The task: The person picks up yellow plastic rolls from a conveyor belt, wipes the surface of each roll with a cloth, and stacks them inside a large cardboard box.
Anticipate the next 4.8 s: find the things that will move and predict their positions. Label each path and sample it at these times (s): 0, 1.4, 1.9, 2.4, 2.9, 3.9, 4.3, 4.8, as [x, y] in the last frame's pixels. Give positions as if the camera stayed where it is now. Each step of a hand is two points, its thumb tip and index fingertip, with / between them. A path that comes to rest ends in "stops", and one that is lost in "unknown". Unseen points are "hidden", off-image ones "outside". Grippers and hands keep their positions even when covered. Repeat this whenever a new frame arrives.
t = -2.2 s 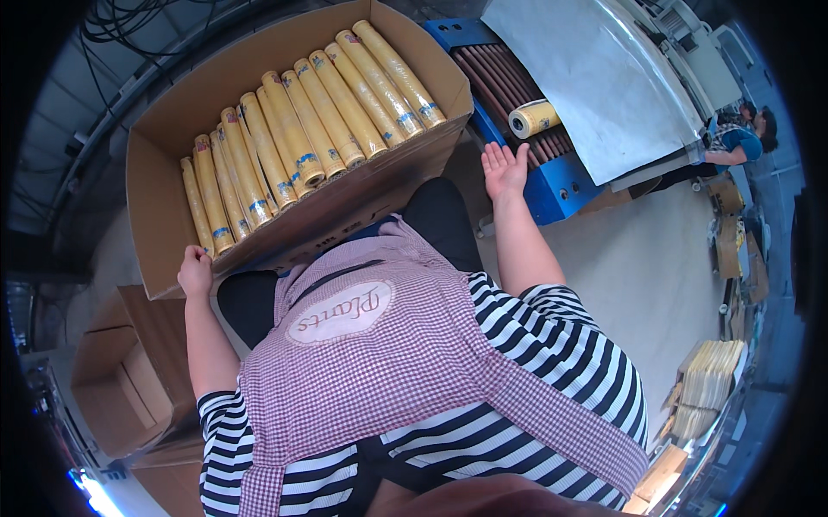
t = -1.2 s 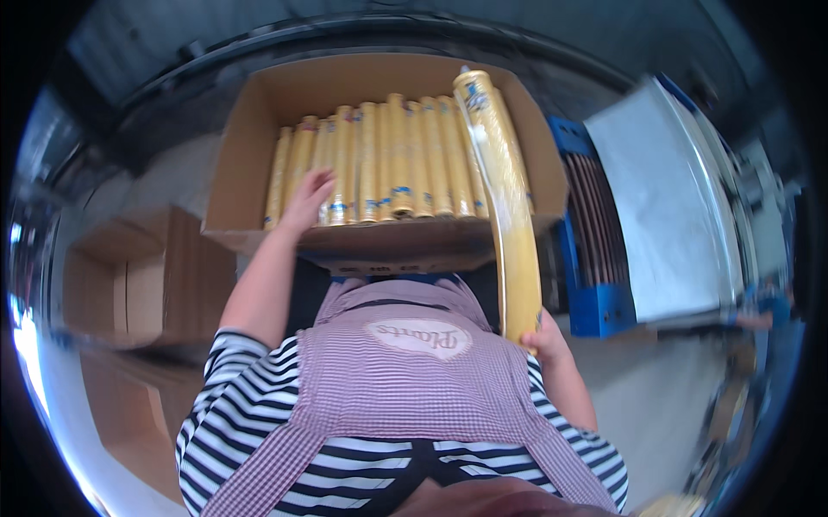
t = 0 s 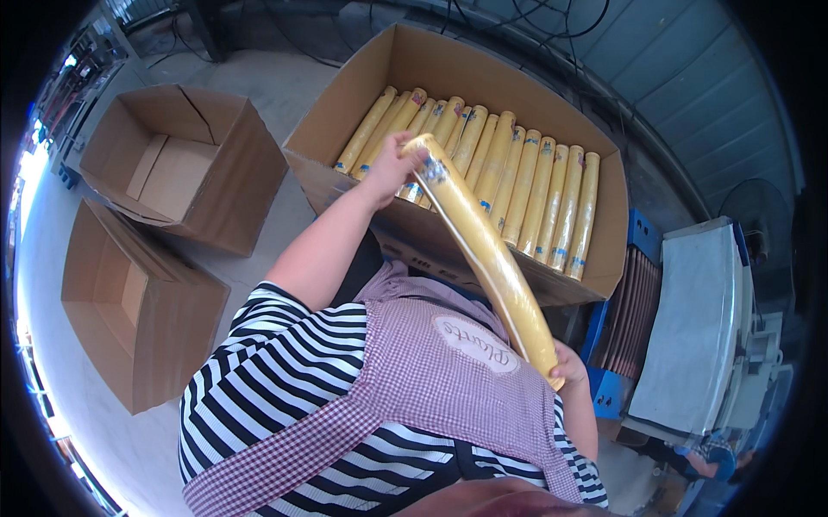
yellow wrapped roll: hidden [631, 343] [622, 337] [605, 321] [501, 244] [471, 234] [454, 190] [433, 148]
left hand: [421, 148]/[412, 139] [362, 170]/[360, 169] [355, 169]/[354, 169] [379, 171]/[377, 164] [463, 148]/[465, 119] [383, 131]/[389, 127] [350, 148]/[343, 139] [342, 172]/[340, 171]
right hand: [553, 368]/[525, 335] [587, 337]/[577, 330] [624, 341]/[614, 322] [556, 372]/[551, 346] [512, 385]/[509, 353] [546, 349]/[512, 323] [498, 255]/[463, 255] [395, 195]/[401, 181]

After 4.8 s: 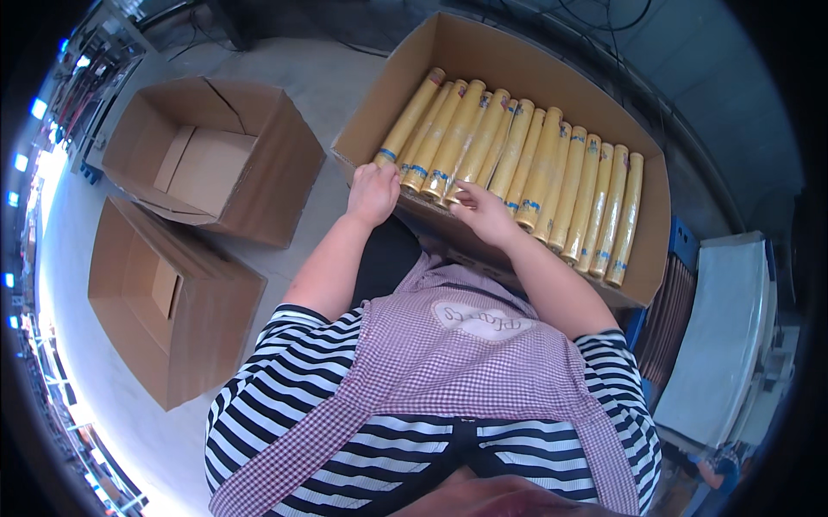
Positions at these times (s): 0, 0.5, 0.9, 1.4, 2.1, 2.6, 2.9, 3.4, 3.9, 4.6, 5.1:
yellow roll with torn wrap: [612, 211] [612, 211] [612, 211] [612, 211] [612, 211] [612, 211] [612, 211] [615, 201] [656, 240] [579, 277] [625, 280]
left hand: [396, 176]/[394, 175] [397, 168]/[395, 168] [423, 159]/[423, 158] [473, 203]/[472, 202] [471, 212]/[468, 210] [467, 245]/[469, 246] [456, 248]/[464, 246] [470, 240]/[477, 236] [489, 224]/[494, 221] [559, 125]/[569, 132] [604, 158]/[609, 172]
right hand: [456, 203]/[459, 186] [567, 303]/[591, 280] [569, 298]/[584, 284] [567, 299]/[578, 293] [576, 293]/[585, 291] [580, 248]/[579, 251] [577, 251]/[585, 256] [588, 248]/[599, 247] [659, 320]/[625, 281] [592, 401]/[576, 349] [598, 405]/[592, 354]

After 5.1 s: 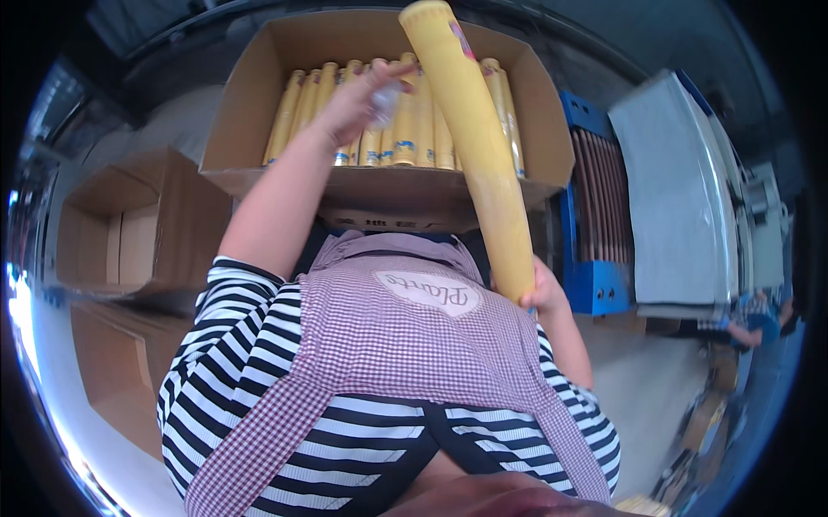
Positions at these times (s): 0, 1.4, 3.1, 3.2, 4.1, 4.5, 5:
yellow roll with torn wrap: [484, 155] [633, 267] [620, 229] [621, 228] [637, 210] [662, 230] [641, 225]
clear plastic film scrap: [384, 101] hidden [599, 235] [599, 235] [583, 241] [600, 236] [600, 254]
left hand: [375, 53]/[407, 65] [551, 261]/[540, 273] [591, 238]/[608, 236] [590, 238]/[608, 236] [576, 267]/[585, 255] [596, 267]/[603, 253] [590, 240]/[600, 249]
right hand: [523, 302]/[497, 251] [622, 296]/[610, 247] [579, 271]/[568, 238] [579, 272]/[568, 239] [573, 296]/[559, 246] [656, 289]/[624, 219] [638, 250]/[635, 212]

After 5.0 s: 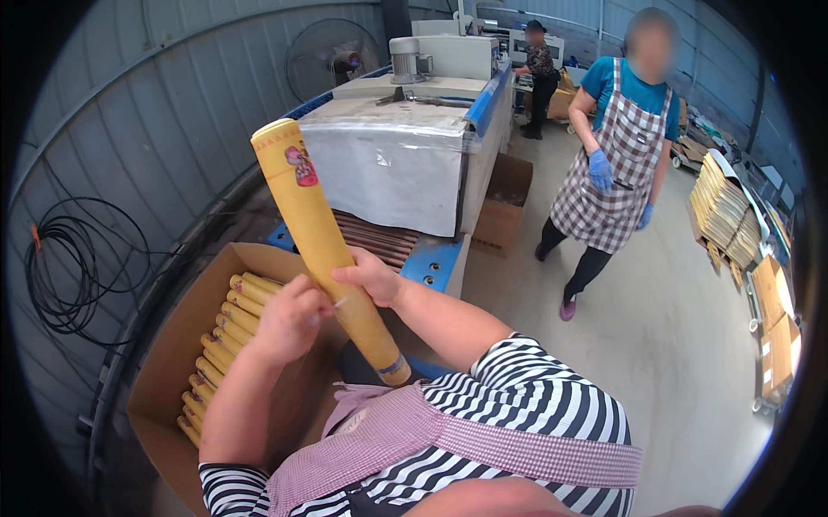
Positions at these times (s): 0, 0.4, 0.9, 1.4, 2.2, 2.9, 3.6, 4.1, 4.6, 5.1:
yellow roll with torn wrap: [326, 256] [356, 263] [359, 283] [458, 227] [540, 220] [567, 187] hidden hidden hidden hidden
yellow wrapped roll: hidden hidden [390, 232] [390, 232] [390, 232] [377, 250] [329, 295] [288, 246] [296, 293] [315, 283]
clear plastic film scrap: [331, 308] [349, 330] [358, 338] [413, 335] [392, 308] [365, 323] [303, 349] [231, 377] [197, 295] [209, 269]
left hand: [320, 313]/[323, 310] [350, 332]/[350, 317] [372, 370]/[366, 365] [403, 352]/[414, 341] [360, 316]/[349, 313] [375, 295]/[360, 303] [360, 420]/[360, 407] [207, 352]/[202, 360] [193, 285]/[195, 244] [221, 269]/[215, 220]
right hand: [334, 272]/[314, 259] [353, 286]/[343, 268] [353, 313]/[344, 284] [474, 224]/[436, 222] [570, 151]/[548, 155] [559, 215]/[533, 223] [323, 283]/[318, 284] [311, 281]/[284, 272] [343, 330]/[314, 319] [368, 321]/[325, 316]

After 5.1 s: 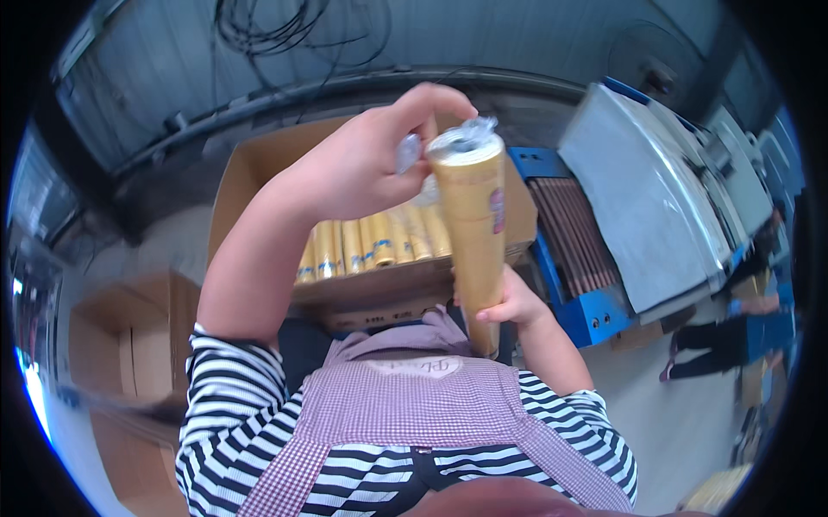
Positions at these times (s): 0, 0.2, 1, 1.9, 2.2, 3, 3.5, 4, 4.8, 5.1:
yellow wrapped roll: [477, 239] [445, 244] [484, 213] [394, 201] stops
clear plastic film scrap: [411, 158] [388, 145] [428, 311] [363, 328] [378, 292] [482, 337] [612, 363] hidden hidden hidden
left hand: [423, 170]/[458, 123] [383, 166]/[432, 147] [425, 292]/[436, 291] [369, 330]/[373, 332] [375, 287]/[376, 278] [480, 361]/[502, 313] [431, 337]/[441, 314] [418, 302]/[431, 283] [361, 273]/[358, 271] [364, 273]/[361, 267]
right hand: [480, 318]/[456, 271] [455, 307]/[443, 256] [488, 312]/[487, 292] [402, 211]/[422, 202] [388, 263]/[358, 283] [492, 330]/[479, 312] [628, 364]/[622, 356] [537, 373]/[531, 378] [475, 328]/[490, 311] [477, 327]/[491, 310]

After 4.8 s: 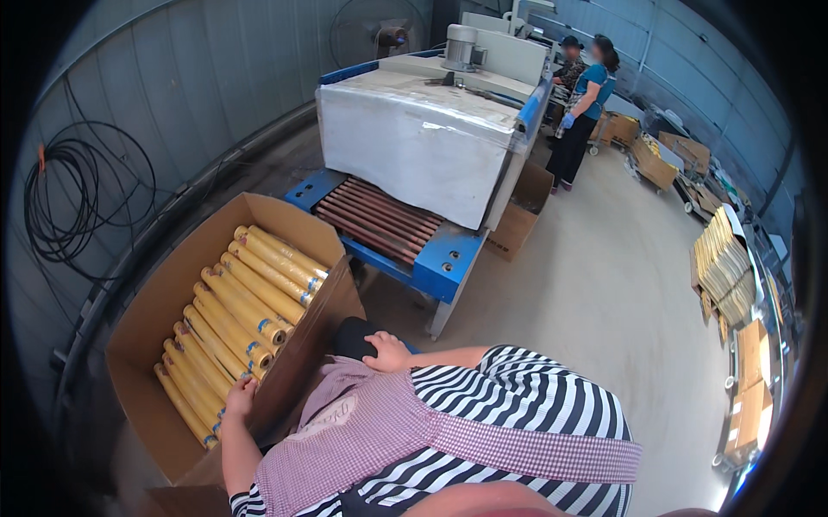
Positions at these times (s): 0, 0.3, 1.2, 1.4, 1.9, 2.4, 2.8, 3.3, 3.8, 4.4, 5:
yellow wrapped roll: hidden hidden [374, 232] [374, 232] [374, 232] [351, 262] [304, 292] [271, 373] [198, 371] [192, 344] hidden
yellow wrapped roll: hidden hidden hidden hidden hidden hidden hidden [380, 228] [380, 228] [380, 228] [361, 253]
left hand: [254, 381]/[252, 380] [254, 379]/[250, 376] [249, 382]/[243, 376] [247, 386]/[243, 381] [246, 384]/[241, 379] [244, 389]/[240, 385] [227, 305]/[225, 295] [165, 361]/[169, 353] [197, 349]/[199, 339] [215, 340]/[216, 345] [232, 376]/[220, 360]
right hand: [365, 359]/[368, 336] [366, 357]/[369, 335] [367, 355]/[370, 337] [372, 350]/[375, 336] [379, 302]/[381, 306] [364, 278]/[359, 279] [442, 361]/[402, 358] [389, 347]/[381, 361] [369, 342]/[357, 343] [408, 265]/[395, 281] [354, 263]/[345, 268]

